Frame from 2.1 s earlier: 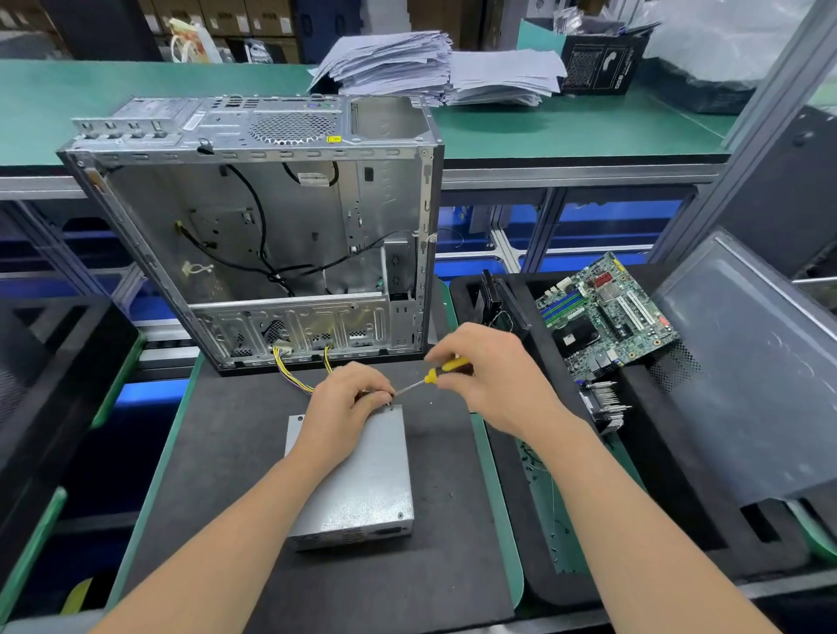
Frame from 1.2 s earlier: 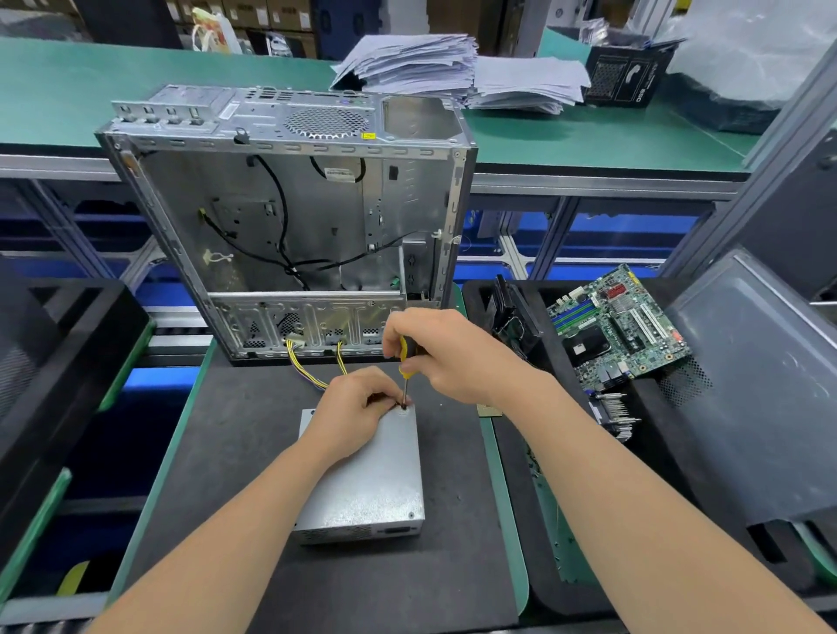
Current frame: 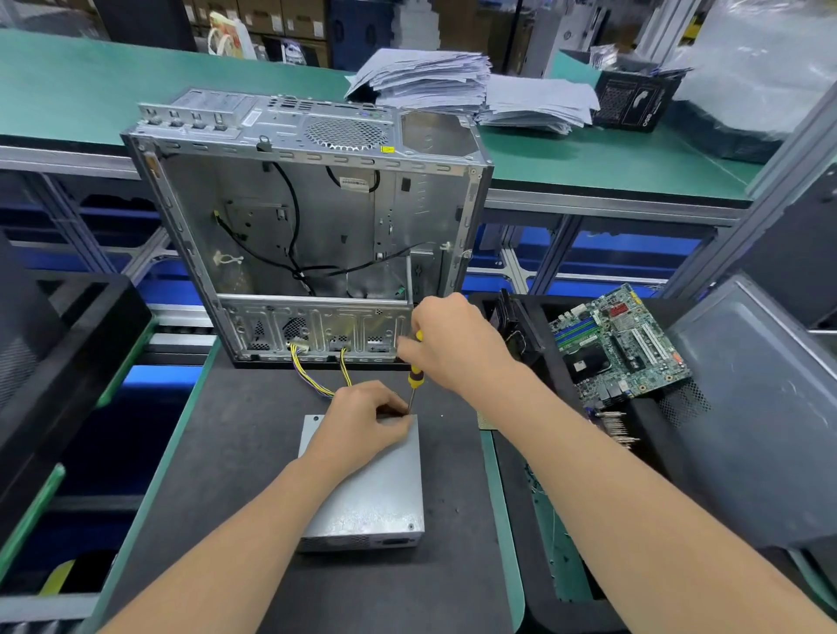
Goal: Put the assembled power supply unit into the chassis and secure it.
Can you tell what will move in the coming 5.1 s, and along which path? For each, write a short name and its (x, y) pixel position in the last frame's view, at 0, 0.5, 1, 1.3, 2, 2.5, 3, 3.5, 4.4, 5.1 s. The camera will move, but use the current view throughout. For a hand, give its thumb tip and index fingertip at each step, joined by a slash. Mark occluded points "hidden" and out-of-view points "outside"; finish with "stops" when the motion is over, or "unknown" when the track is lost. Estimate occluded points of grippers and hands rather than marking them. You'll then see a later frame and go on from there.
right hand: (405, 337)/(432, 346) (421, 368)/(403, 379) (414, 345)/(434, 347) (411, 365)/(404, 364) (406, 331)/(441, 345) (416, 367)/(402, 374) (401, 340)/(436, 348) (420, 367)/(404, 378) (424, 369)/(405, 376) (387, 332)/(437, 345)

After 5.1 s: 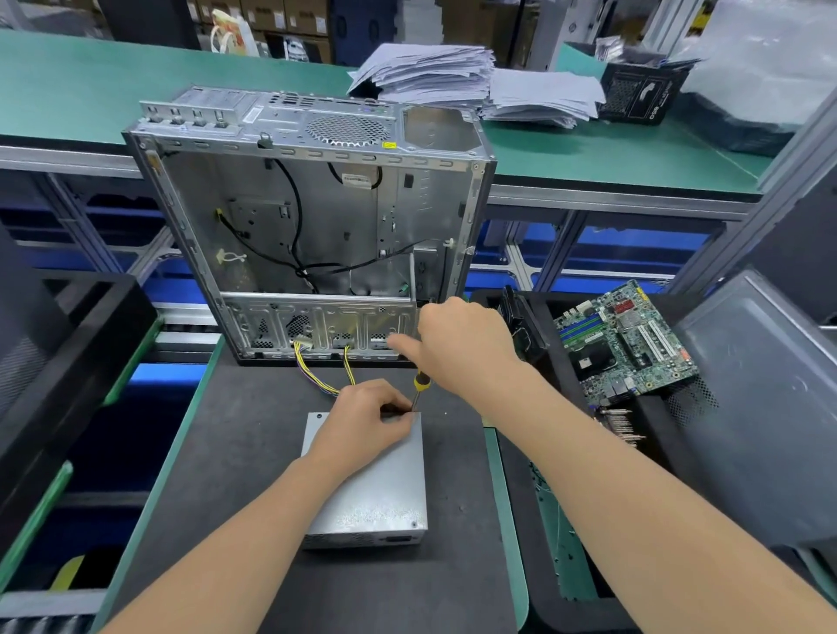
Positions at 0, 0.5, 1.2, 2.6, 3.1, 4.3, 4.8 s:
yellow and black screwdriver: (422, 379) (410, 380) (417, 377) (476, 495) stops
left hand: (408, 419)/(410, 413) (409, 418)/(409, 415) (411, 416)/(410, 414) (520, 441)/(522, 442) (511, 448)/(518, 449) (511, 448)/(517, 448) (511, 423)/(523, 414)
right hand: (390, 330)/(440, 343) (417, 367)/(406, 376) (412, 338)/(434, 348) (584, 423)/(583, 437) (553, 432)/(537, 434) (541, 448)/(535, 434) (540, 430)/(546, 414)

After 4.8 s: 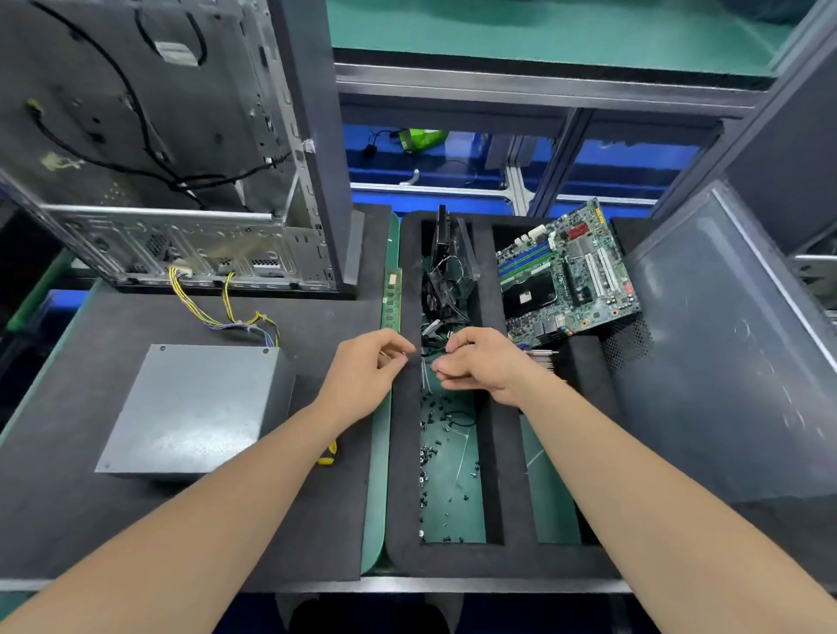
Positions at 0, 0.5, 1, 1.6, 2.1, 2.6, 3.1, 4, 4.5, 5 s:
yellow and black screwdriver: (328, 448) (328, 448) (328, 448) (328, 448) (328, 448) (216, 335) (163, 339) (78, 332) outside outside
left hand: (399, 360)/(413, 351) (383, 381)/(402, 371) (390, 372)/(403, 362) (326, 342)/(327, 342) (216, 327)/(216, 326) (181, 318)/(189, 311) (150, 314)/(160, 309) (130, 346)/(133, 341) (105, 433)/(112, 423) (95, 448)/(108, 453)
right hand: (439, 369)/(447, 352) (457, 384)/(448, 382) (441, 364)/(438, 354) (332, 343)/(348, 329) (338, 400)/(359, 404) (257, 339)/(263, 341) (215, 338)/(217, 334) (156, 322)/(148, 313) (34, 356)/(35, 333) (3, 400)/(3, 379)

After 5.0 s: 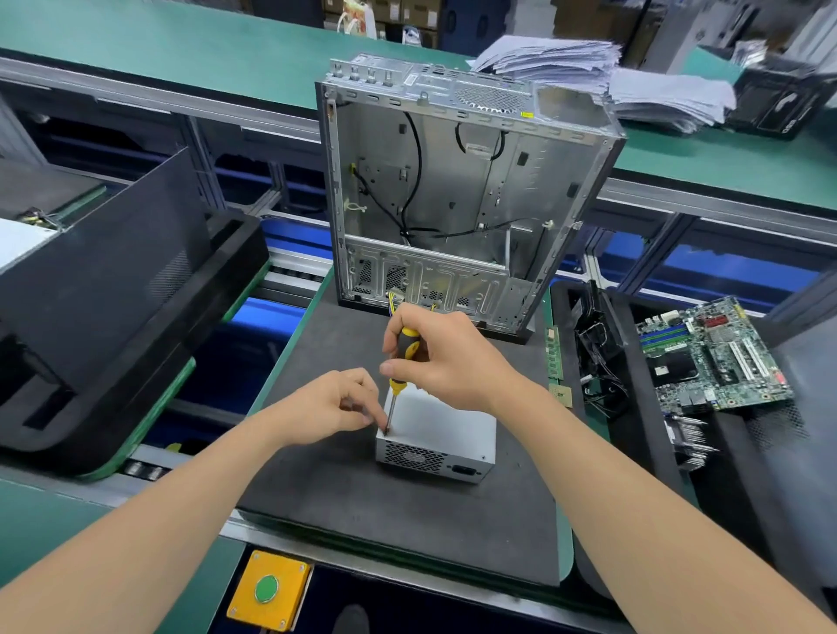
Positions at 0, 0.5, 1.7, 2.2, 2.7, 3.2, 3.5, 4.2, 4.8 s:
yellow and black screwdriver: (400, 373) (399, 377) (385, 382) (383, 383) (389, 386) stops
left hand: (369, 422)/(388, 426) (376, 427)/(387, 422) (383, 435)/(385, 426) stops
right hand: (384, 366)/(395, 351) (384, 370)/(395, 354) (355, 358)/(408, 357) (406, 377)/(387, 386) (353, 352)/(410, 355) (406, 383)/(392, 392) (385, 379)/(386, 378) (404, 382)/(392, 388) (348, 346)/(429, 366)

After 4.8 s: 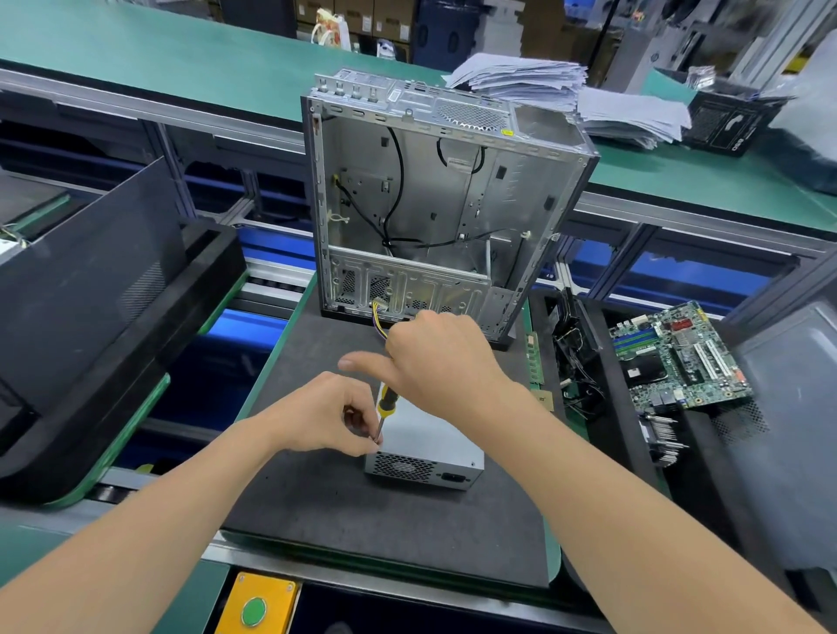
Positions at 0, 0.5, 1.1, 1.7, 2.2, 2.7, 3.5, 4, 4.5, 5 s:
right hand: (340, 358)/(421, 376) (399, 388)/(387, 395) (346, 351)/(418, 376) (338, 379)/(413, 373) (404, 391)/(384, 397) (346, 357)/(427, 372) (334, 366)/(417, 370) (393, 392)/(382, 392) (348, 355)/(423, 377) (371, 398)/(378, 385)

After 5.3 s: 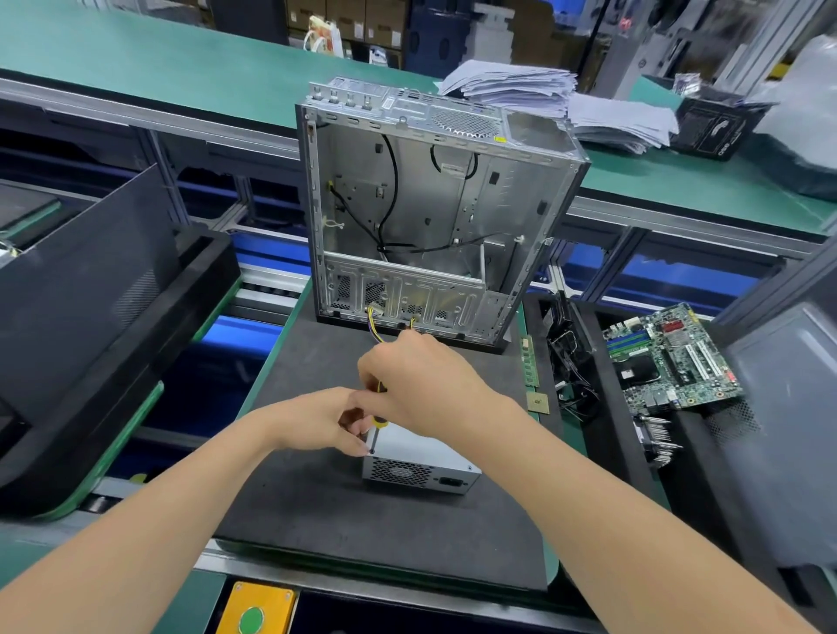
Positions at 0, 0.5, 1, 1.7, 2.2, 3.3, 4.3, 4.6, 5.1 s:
yellow and black screwdriver: (379, 413) (432, 358) (523, 415) (599, 425) (599, 425) (599, 425) (540, 390) (536, 387) (566, 391)
left hand: (368, 452)/(374, 437) (392, 374)/(392, 367) (501, 373)/(511, 377) (532, 388)/(540, 393) (525, 402)/(527, 400) (546, 401)/(554, 394) (464, 351)/(464, 349) (472, 353)/(483, 355) (479, 351)/(484, 356)
right hand: (356, 394)/(375, 393) (427, 355)/(441, 360) (506, 432)/(515, 443) (611, 404)/(610, 411) (586, 461)/(587, 461) (567, 405)/(571, 413) (523, 406)/(518, 399) (518, 401)/(509, 389) (542, 394)/(529, 390)

